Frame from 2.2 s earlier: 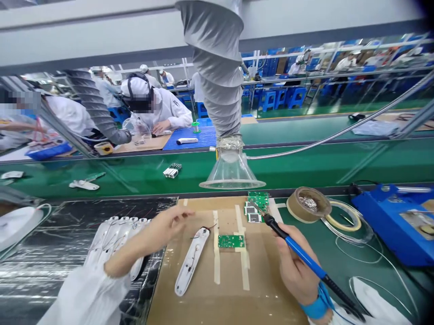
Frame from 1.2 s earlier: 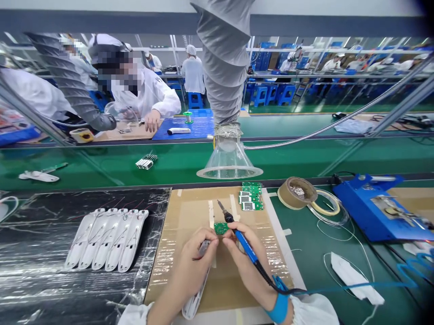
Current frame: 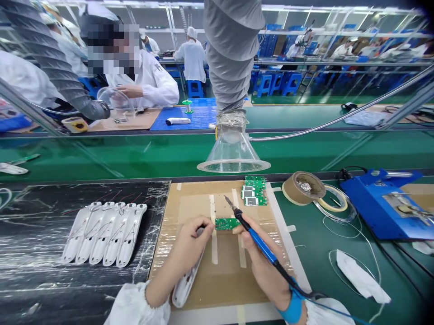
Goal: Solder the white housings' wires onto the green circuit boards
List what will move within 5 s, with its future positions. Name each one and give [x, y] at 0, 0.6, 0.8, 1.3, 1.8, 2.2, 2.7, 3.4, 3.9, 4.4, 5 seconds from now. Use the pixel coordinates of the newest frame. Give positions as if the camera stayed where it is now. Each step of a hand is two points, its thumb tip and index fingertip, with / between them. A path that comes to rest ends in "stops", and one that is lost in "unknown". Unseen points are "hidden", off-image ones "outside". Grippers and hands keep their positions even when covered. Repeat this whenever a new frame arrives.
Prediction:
blue soldering iron: [262, 245] [276, 250] [275, 248] [274, 247] [274, 246] [273, 246] [276, 246] stops
white plastic housing with wires: [190, 273] [188, 260] [188, 260] [188, 260] [188, 260] [188, 260] [188, 258] [190, 254] [196, 245] [192, 253] [186, 260]
left hand: [213, 225]/[212, 236] [208, 221]/[207, 227] [208, 220]/[208, 227] [208, 220]/[208, 226] [207, 221]/[208, 226] [208, 220]/[210, 225] [208, 220]/[209, 225] [199, 232]/[202, 222] [195, 229]/[197, 231] [201, 223]/[204, 229] [208, 224]/[209, 233]
right hand: [243, 233]/[239, 218] [253, 242]/[251, 233] [252, 241]/[250, 233] [252, 238]/[248, 231] [252, 237]/[249, 229] [251, 238]/[248, 229] [254, 237]/[251, 228] [256, 238]/[252, 231] stops

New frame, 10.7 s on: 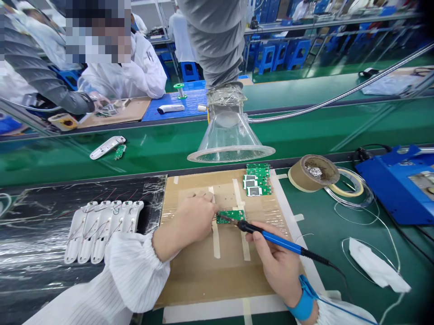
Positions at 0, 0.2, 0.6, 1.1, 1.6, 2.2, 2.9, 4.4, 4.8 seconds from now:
blue soldering iron: [279, 241] [279, 241] [282, 243] [285, 242] [275, 256] [232, 281] [245, 245] [280, 263] [297, 267]
white plastic housing with wires: hidden hidden hidden hidden [194, 233] [207, 255] [216, 252] [226, 253] [227, 253]
left hand: [208, 214]/[211, 219] [208, 214]/[210, 219] [207, 214]/[212, 219] [210, 212]/[210, 220] [180, 240]/[186, 220] [202, 249]/[201, 226] [214, 233]/[223, 238] [219, 225]/[226, 232] [220, 225]/[225, 232]
right hand: [254, 232]/[250, 225] [254, 232]/[250, 225] [256, 232]/[252, 224] [259, 232]/[256, 224] [252, 243]/[247, 226] [218, 264]/[210, 259] [226, 234]/[226, 225] [260, 246]/[256, 228] [268, 252]/[264, 239]

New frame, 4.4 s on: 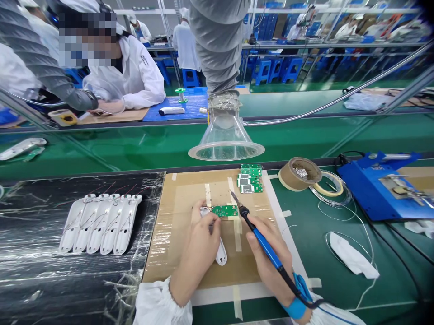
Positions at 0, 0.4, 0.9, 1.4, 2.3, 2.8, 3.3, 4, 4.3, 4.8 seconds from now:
blue soldering iron: [267, 247] [282, 252] [282, 252] [287, 252] [312, 245] [284, 252] [283, 254] [286, 254] [293, 236] [263, 200]
white plastic housing with wires: [219, 244] [227, 239] [226, 239] [225, 240] [225, 237] [224, 237] [224, 237] [224, 237] [224, 238] [202, 233]
green circuit board: [224, 211] [224, 211] [224, 211] [224, 211] [224, 211] [224, 211] [224, 211] [224, 211] [224, 211] [218, 203]
left hand: [213, 219]/[220, 225] [214, 218]/[218, 226] [214, 218]/[217, 225] [214, 219]/[218, 226] [213, 218]/[216, 226] [214, 218]/[217, 225] [214, 217]/[216, 226] [214, 218]/[216, 226] [214, 218]/[216, 226] [205, 207]/[210, 215]
right hand: [250, 234]/[246, 217] [257, 241]/[254, 230] [258, 241]/[254, 231] [264, 238]/[260, 229] [284, 228]/[283, 215] [260, 241]/[256, 231] [259, 243]/[255, 232] [261, 243]/[257, 231] [271, 219]/[268, 208] [258, 195]/[250, 186]

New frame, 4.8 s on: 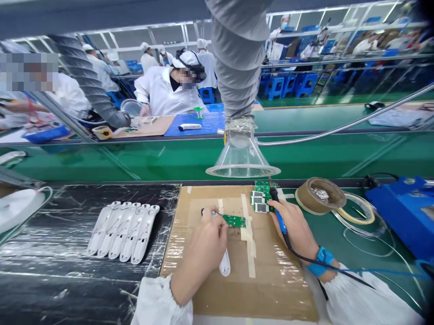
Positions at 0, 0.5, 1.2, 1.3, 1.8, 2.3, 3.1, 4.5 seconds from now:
blue soldering iron: [281, 221] [288, 235] [253, 252] [253, 252] [256, 257] [252, 239] [256, 242] [287, 262]
white plastic housing with wires: [224, 255] [143, 177] stops
green circuit board: [234, 221] [157, 169] stops
white plastic housing with wires: [144, 234] [144, 234] [156, 231] [169, 236] [191, 253] [206, 292] [210, 288] [192, 272]
green circuit board: [264, 208] [263, 217] [230, 230] [230, 231] [231, 232] [229, 229] [232, 228] [238, 229]
left hand: [220, 222]/[224, 232] [169, 204]/[173, 201] [157, 232]/[159, 238] [169, 238]/[171, 245] [198, 223]/[198, 215] [220, 238]/[223, 249] [223, 238]/[226, 249] [219, 224]/[218, 232]
right hand: [275, 215]/[266, 204] [276, 225]/[265, 215] [246, 239]/[235, 238] [246, 238]/[235, 238] [244, 242]/[236, 240] [229, 233]/[231, 227] [233, 232]/[236, 227] [261, 248]/[259, 242]

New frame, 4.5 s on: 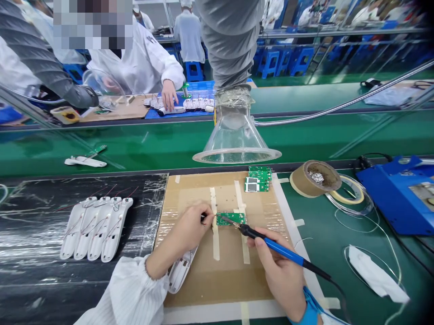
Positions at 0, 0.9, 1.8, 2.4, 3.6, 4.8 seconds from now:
white plastic housing with wires: [184, 264] [184, 263] [184, 262] [190, 257] [193, 261] [191, 256]
left hand: [211, 215]/[210, 224] [210, 216]/[210, 223] [208, 215]/[210, 222] [209, 218]/[212, 214] [209, 217]/[212, 225] [209, 217]/[211, 225]

